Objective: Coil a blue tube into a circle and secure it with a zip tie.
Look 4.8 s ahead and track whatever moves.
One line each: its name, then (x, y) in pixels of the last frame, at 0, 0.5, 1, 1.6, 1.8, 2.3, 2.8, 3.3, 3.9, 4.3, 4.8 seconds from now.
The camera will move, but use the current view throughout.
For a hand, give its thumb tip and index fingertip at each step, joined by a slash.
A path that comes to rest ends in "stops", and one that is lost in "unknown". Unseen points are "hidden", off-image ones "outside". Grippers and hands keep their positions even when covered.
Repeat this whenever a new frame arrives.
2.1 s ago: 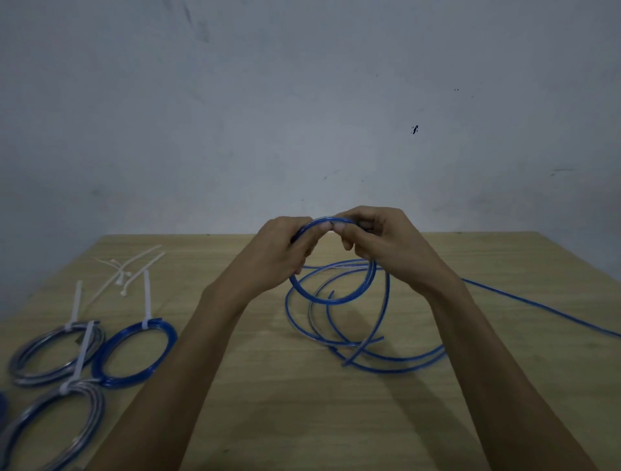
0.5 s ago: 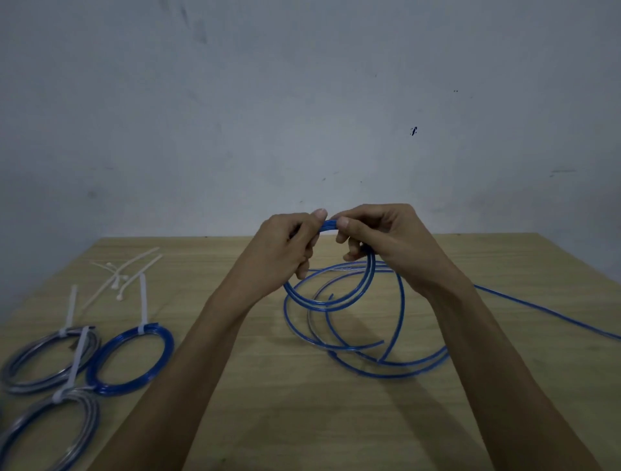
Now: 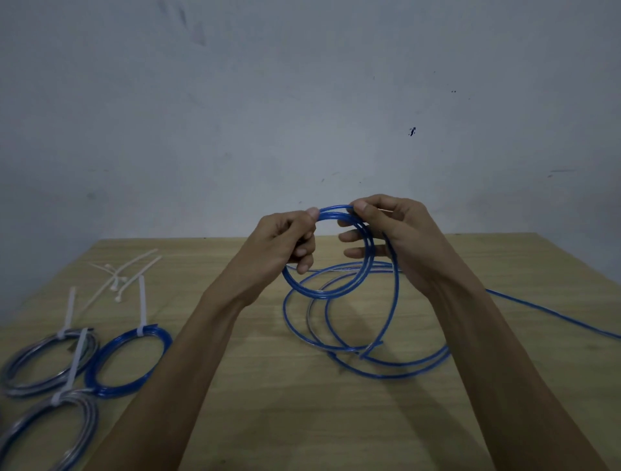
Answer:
blue tube: (328, 253) (320, 246) (326, 264) (320, 248) (314, 269) (312, 256) (296, 255) (260, 278) (197, 265) (141, 260) (86, 264)
left hand: (316, 209)/(302, 242) (303, 198)/(299, 232) (317, 211)/(321, 245) (290, 195)/(303, 227) (308, 214)/(304, 247) (284, 207)/(303, 233) (283, 207)/(288, 235) (249, 230)/(258, 248) (176, 216)/(191, 237) (123, 212)/(134, 234) (65, 218)/(83, 240)
right hand: (357, 205)/(346, 214) (357, 198)/(347, 210) (339, 216)/(321, 223) (342, 212)/(320, 217) (330, 227)/(312, 231) (334, 222)/(321, 237) (325, 224)/(306, 233) (278, 239)/(262, 238) (209, 224)/(197, 226) (152, 221)/(142, 223) (139, 221)/(134, 233)

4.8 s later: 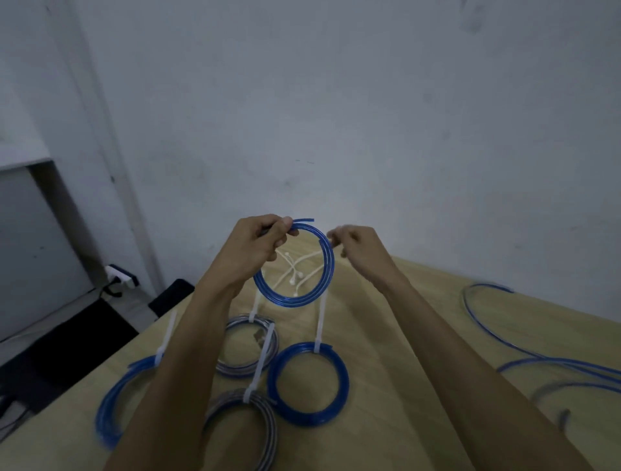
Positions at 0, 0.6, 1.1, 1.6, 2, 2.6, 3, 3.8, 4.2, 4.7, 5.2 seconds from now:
blue tube: (294, 264) (321, 256) (411, 272) (455, 313) (453, 321) (482, 339) (480, 338) (499, 367) (497, 371) (508, 390) (517, 404)
white zip tie: (310, 275) (332, 268) (443, 286) (457, 284) (460, 299) (487, 284) (483, 283) (516, 322) (520, 326) (531, 323) (521, 327)
left hand: (291, 215)/(295, 238) (308, 208)/(319, 227) (373, 230)/(392, 250) (422, 260)/(432, 289) (426, 275)/(436, 274) (462, 282)/(473, 279) (459, 279)/(469, 278) (496, 305)/(515, 311) (497, 309)/(511, 314) (509, 326)/(524, 331) (510, 331)/(529, 339)
right hand: (338, 227)/(327, 236) (355, 267)/(352, 272) (460, 298)/(454, 308) (472, 302)/(460, 303) (473, 313)/(462, 309) (505, 286)/(483, 303) (497, 297)/(482, 313) (514, 296)/(508, 300) (524, 298)/(517, 305) (559, 286)/(551, 305) (536, 285)/(541, 297)

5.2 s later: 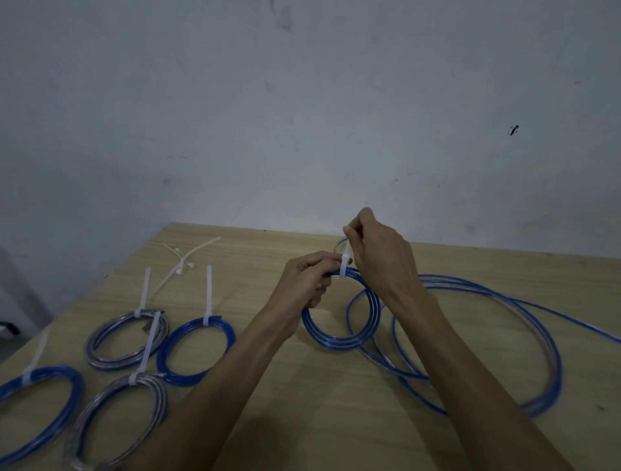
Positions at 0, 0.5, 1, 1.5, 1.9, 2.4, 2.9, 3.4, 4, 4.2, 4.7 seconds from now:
blue tube: (341, 309) (343, 315) (346, 315) (300, 296) (202, 316) (131, 342) (116, 360) stops
white zip tie: (346, 256) (354, 252) (360, 247) (291, 246) (187, 246) (118, 280) (118, 318) stops
left hand: (338, 261)/(351, 263) (351, 261)/(352, 276) (354, 259)/(358, 272) (286, 244)/(293, 258) (181, 277)/(194, 274) (113, 291)/(125, 308) (104, 310)/(90, 348) (205, 293)/(212, 293) (360, 345)/(361, 338) (364, 325)/(362, 325) (398, 301)/(378, 321)
right hand: (349, 223)/(355, 231) (361, 220)/(364, 231) (374, 217)/(370, 227) (318, 233)/(305, 252) (236, 292)/(226, 300) (161, 311)/(155, 319) (152, 328)/(155, 339) (250, 318)/(249, 325) (388, 356)/(384, 354) (399, 351)/(397, 342) (467, 305)/(457, 287)

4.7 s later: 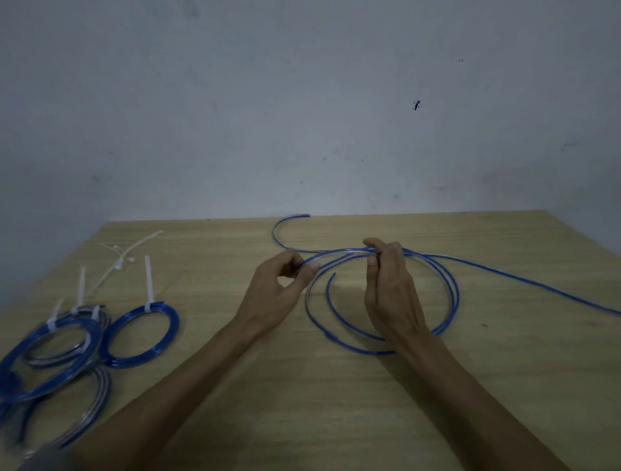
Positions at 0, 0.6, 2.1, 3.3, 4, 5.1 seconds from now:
blue tube: (378, 296) (383, 296) (359, 272) (344, 271) (296, 240) (262, 192)
left hand: (315, 259)/(302, 280) (341, 269)/(345, 289) (340, 248)/(324, 274) (355, 299)/(345, 295) (315, 244)/(324, 260) (227, 168)/(205, 193)
right hand: (372, 255)/(365, 242) (384, 260)/(378, 261) (340, 280)/(349, 286) (375, 241)/(370, 238) (329, 247)/(323, 231) (269, 252)/(279, 260)

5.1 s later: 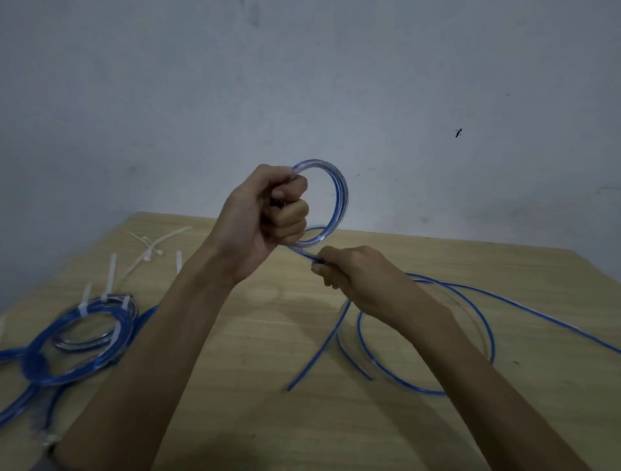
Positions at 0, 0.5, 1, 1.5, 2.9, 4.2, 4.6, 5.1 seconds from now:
blue tube: (312, 203) (356, 236) (327, 248) (331, 252) (309, 230) (324, 251) (312, 259) (226, 232)
left hand: (295, 177)/(274, 199) (352, 233)/(323, 253) (346, 268)/(336, 280) (353, 274)/(341, 287) (288, 185)/(288, 202) (309, 205)/(311, 225) (310, 226)/(313, 237) (223, 188)/(229, 211)
right hand: (313, 263)/(320, 272) (365, 231)/(371, 239) (384, 228)/(366, 213) (387, 222)/(377, 217) (328, 247)/(328, 234) (347, 235)/(341, 234) (337, 229)/(324, 230) (249, 201)/(236, 208)

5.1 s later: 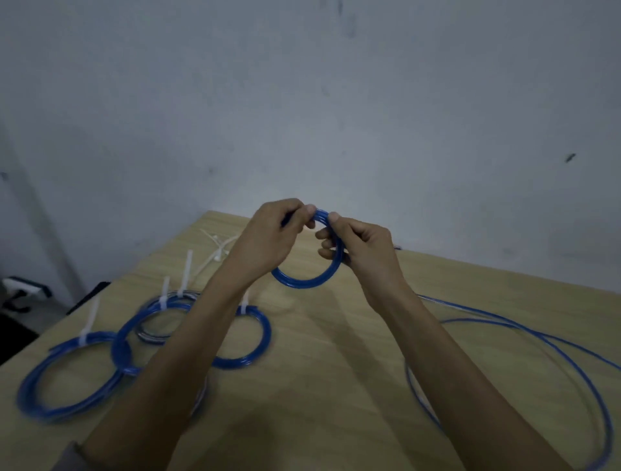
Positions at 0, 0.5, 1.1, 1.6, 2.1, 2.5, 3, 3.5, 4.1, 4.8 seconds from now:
blue tube: (307, 249) (211, 230) (176, 239) (185, 237) (250, 232) (287, 234) (348, 275) (351, 288) (357, 305) (352, 309)
white zip tie: (217, 252) (217, 252) (223, 242) (232, 219) (272, 224) (301, 250) (349, 237) (347, 246) (378, 276) (379, 273)
left hand: (310, 203)/(312, 227) (212, 188)/(214, 211) (177, 198)/(183, 218) (183, 195)/(192, 216) (233, 196)/(245, 214) (268, 195)/(279, 214) (335, 227)/(346, 250) (344, 242)/(350, 236) (368, 266)/(370, 271) (367, 273)/(373, 270)
right hand: (334, 219)/(319, 224) (229, 195)/(218, 203) (215, 246)/(230, 245) (240, 235)/(243, 237) (290, 224)/(283, 229) (332, 265)/(324, 271) (370, 255)/(365, 253) (372, 265)/(369, 261) (401, 253)/(397, 247) (389, 261)/(383, 255)

